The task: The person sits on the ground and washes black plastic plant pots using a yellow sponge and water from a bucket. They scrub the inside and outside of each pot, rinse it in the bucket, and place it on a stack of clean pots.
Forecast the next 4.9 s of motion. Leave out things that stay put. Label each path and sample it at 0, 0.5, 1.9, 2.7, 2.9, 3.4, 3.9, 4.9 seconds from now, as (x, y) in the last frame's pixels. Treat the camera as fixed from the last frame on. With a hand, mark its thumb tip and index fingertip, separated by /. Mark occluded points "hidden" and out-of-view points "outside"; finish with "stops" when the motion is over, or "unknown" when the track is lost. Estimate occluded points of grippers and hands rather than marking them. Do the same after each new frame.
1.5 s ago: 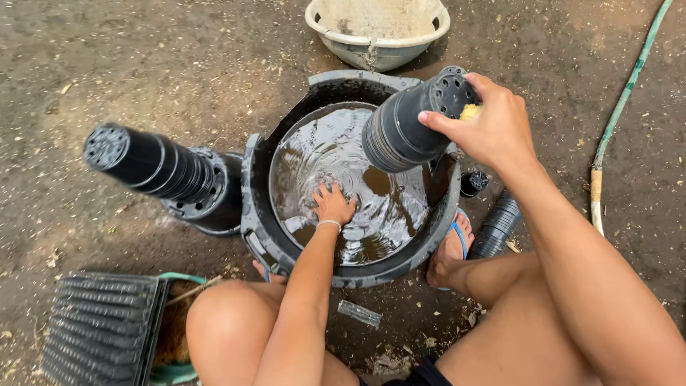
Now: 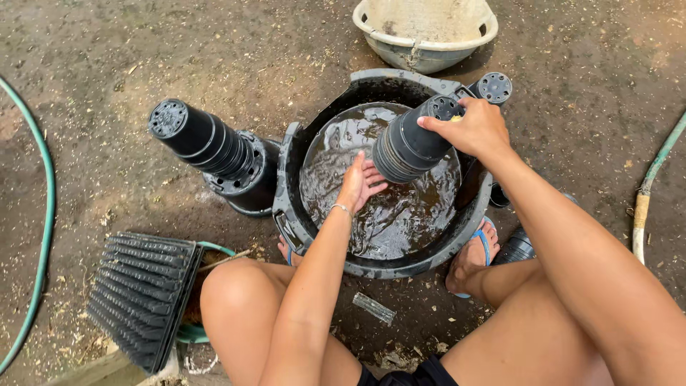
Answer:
stack of small black plastic pots: (418, 139) (396, 155) (402, 146) (405, 145) (406, 152) (441, 129) (417, 162) (417, 222)
yellow sponge: (456, 119) (428, 143) (435, 131) (438, 146) (434, 153) (485, 130) hidden hidden
small black plastic pot: hidden hidden hidden hidden hidden (354, 151) (345, 139) (345, 139)
left hand: (365, 150)/(380, 160) (359, 156)/(364, 159) (363, 145)/(380, 145) (365, 130)/(385, 128) (363, 141)/(377, 143) (347, 136)/(349, 141) (387, 155)/(400, 166) (385, 206)/(376, 213)
right hand: (423, 126)/(465, 105) (398, 155)/(438, 134) (405, 138)/(444, 121) (404, 161)/(433, 117) (405, 171)/(430, 127) (446, 141)/(475, 103) (411, 173)/(448, 133) (408, 226)/(440, 189)

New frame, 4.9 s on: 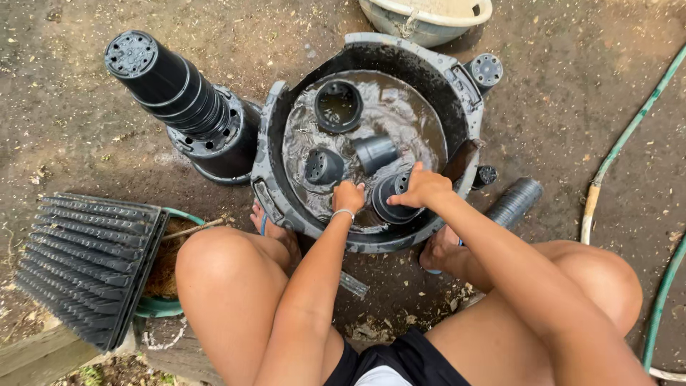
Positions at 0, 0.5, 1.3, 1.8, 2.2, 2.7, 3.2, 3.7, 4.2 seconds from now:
stack of small black plastic pots: (397, 198) (394, 198) (394, 124) (402, 89) (422, 104) (406, 84) (413, 76) (404, 43) (377, 26)
yellow sponge: hidden hidden hidden hidden (460, 48) (394, 97) (390, 89) (388, 87) (395, 89)
left hand: (365, 181)/(355, 187) (366, 190)/(356, 196) (361, 109)/(357, 119) (371, 62)/(392, 66) (382, 46)/(416, 71) (353, 43)/(414, 76) (333, 31)/(412, 56) (359, 34)/(379, 26) (324, 36)/(354, 21)
right hand: (388, 202)/(421, 167) (372, 197)/(411, 185) (408, 111)/(432, 117) (446, 62)/(458, 79) (451, 56)/(462, 26) (391, 104)/(390, 89) (391, 101)/(388, 84) (384, 96)/(390, 76) (390, 98)/(397, 82)

